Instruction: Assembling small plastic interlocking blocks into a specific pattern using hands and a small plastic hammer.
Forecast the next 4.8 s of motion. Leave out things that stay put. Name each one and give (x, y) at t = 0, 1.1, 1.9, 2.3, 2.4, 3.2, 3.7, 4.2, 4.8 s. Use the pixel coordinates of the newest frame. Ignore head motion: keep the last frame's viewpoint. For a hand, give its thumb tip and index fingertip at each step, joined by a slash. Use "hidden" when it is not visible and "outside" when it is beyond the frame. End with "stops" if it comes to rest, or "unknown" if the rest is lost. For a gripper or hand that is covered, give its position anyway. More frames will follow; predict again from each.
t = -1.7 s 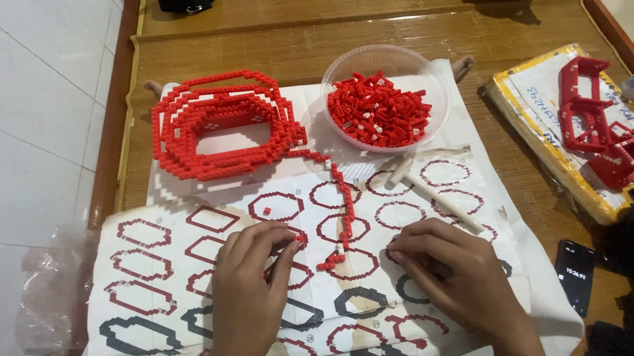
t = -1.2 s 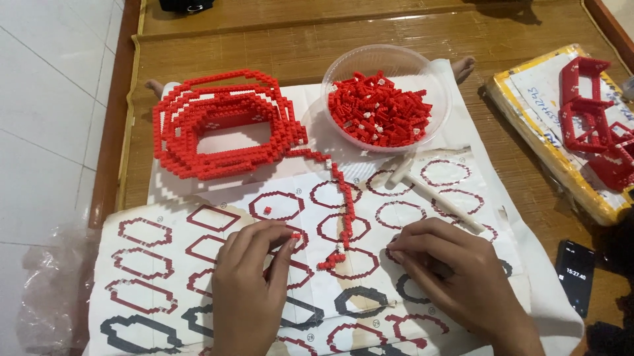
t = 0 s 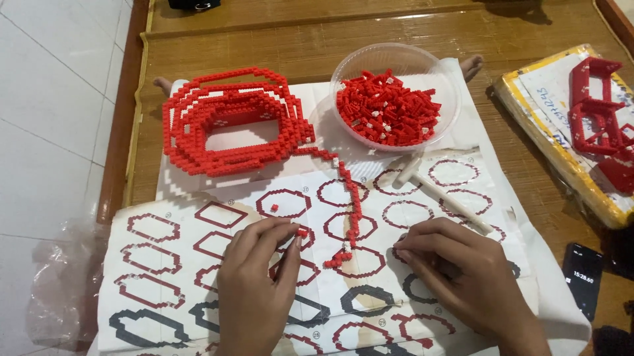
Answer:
tiny red block: (301, 232) (301, 230) (303, 235) hidden hidden hidden (264, 212) stops
left hand: (296, 242)/(295, 227) (299, 244)/(298, 226) (301, 243)/(299, 233) (284, 233)/(283, 220) (288, 229)/(286, 212) (294, 226)/(290, 206) (306, 269)/(314, 257) (312, 273)/(315, 259) (312, 274)/(313, 260)
right hand: (404, 257)/(398, 252) (405, 255)/(398, 252) (407, 255)/(400, 252) (405, 255)/(399, 251) (405, 256)/(399, 251) (387, 126)/(372, 112) (325, 272)/(329, 246) (324, 270)/(321, 262) (324, 271)/(321, 263)

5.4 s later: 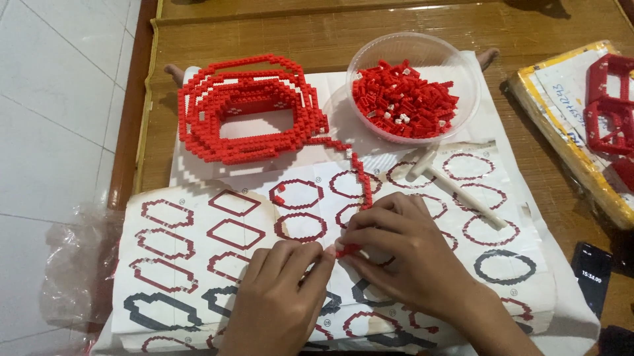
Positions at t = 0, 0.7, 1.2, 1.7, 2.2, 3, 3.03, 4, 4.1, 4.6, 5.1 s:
curved strip of red blocks: (367, 189) (370, 188) (369, 188) (391, 185) (402, 181) stops
small white plastic hammer: (456, 191) (409, 234) (364, 267) (439, 231) (461, 206) (472, 214) stops
tiny red block: (277, 200) (277, 200) (277, 200) (277, 200) (277, 200) (280, 198) (280, 197) (360, 243) stops
left hand: (328, 258)/(330, 253) (331, 257)/(329, 248) (324, 264)/(328, 246) (352, 254)/(352, 244) (363, 249)/(363, 238) (280, 206)/(276, 179) (280, 203)/(278, 180) (356, 244)/(352, 240) (353, 247)/(350, 234) (346, 248)/(353, 234) (351, 245)/(356, 236)
right hand: (341, 255)/(341, 244) (430, 241)/(410, 227) (391, 280)/(369, 257) (462, 248)/(451, 229) (474, 221)/(465, 201) (438, 227)/(431, 217) (431, 229)/(425, 220) (369, 250)/(363, 237) (368, 252)/(362, 239) stops

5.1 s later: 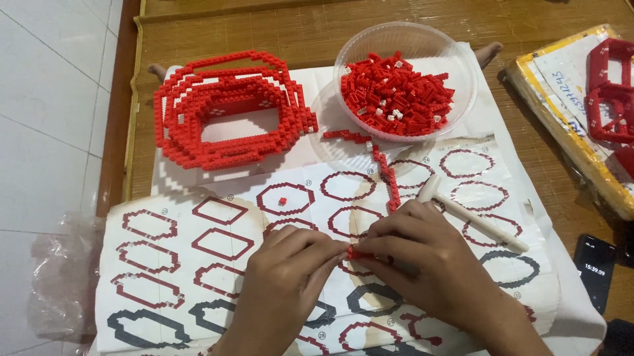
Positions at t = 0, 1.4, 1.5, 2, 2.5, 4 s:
tiny red block: (282, 201) (282, 201) (282, 201) (282, 201) (282, 201) (338, 239)
left hand: (342, 256)/(347, 245) (344, 260)/(350, 250) (341, 260)/(348, 249) (337, 270)/(349, 249) (331, 282)/(347, 257) (329, 248)/(335, 235)
right hand: (356, 264)/(355, 250) (356, 262)/(350, 254) (357, 260)/(351, 254) (359, 262)/(356, 262) (359, 263)/(361, 265) (351, 249)/(344, 237)

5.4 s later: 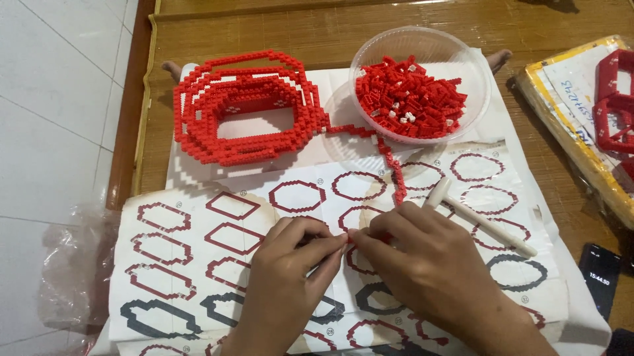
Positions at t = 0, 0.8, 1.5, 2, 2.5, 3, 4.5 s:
left hand: (343, 245)/(347, 235) (352, 256)/(352, 239) (343, 255)/(352, 241) (343, 252)/(353, 242) (355, 221)/(357, 202) (390, 119)/(397, 94) (394, 108)/(392, 65)
right hand: (366, 240)/(357, 236) (401, 241)/(385, 227) (420, 107)/(404, 108) (409, 113)/(402, 107) (457, 94)/(440, 83) (444, 107)/(453, 104) (439, 115)/(434, 128)

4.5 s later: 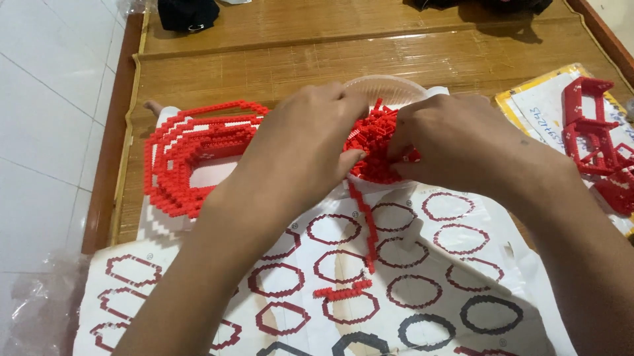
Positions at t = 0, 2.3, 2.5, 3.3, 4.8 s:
left hand: (360, 158)/(355, 119) (306, 300)/(309, 291) (301, 299)/(302, 285) (305, 299)/(306, 289) (303, 301)/(308, 288)
right hand: (405, 162)/(403, 174) (372, 353)/(380, 343) (326, 311)/(325, 295) (318, 302)/(316, 291) (319, 300)/(319, 292)

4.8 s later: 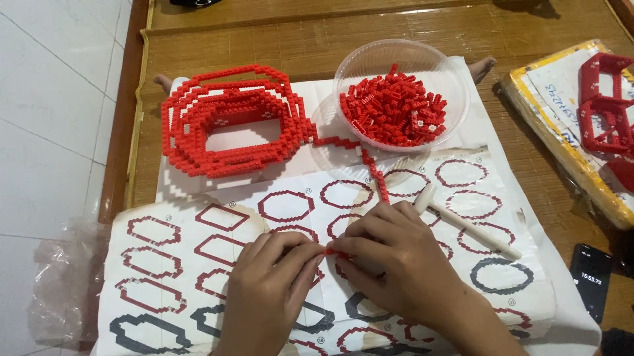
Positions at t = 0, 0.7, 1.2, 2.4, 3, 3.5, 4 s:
right hand: (333, 257)/(333, 249) (334, 257)/(332, 249) (358, 261)/(357, 248) (381, 256)/(379, 248) (408, 127)/(396, 123) (397, 113)/(389, 109) (395, 111)/(378, 106)

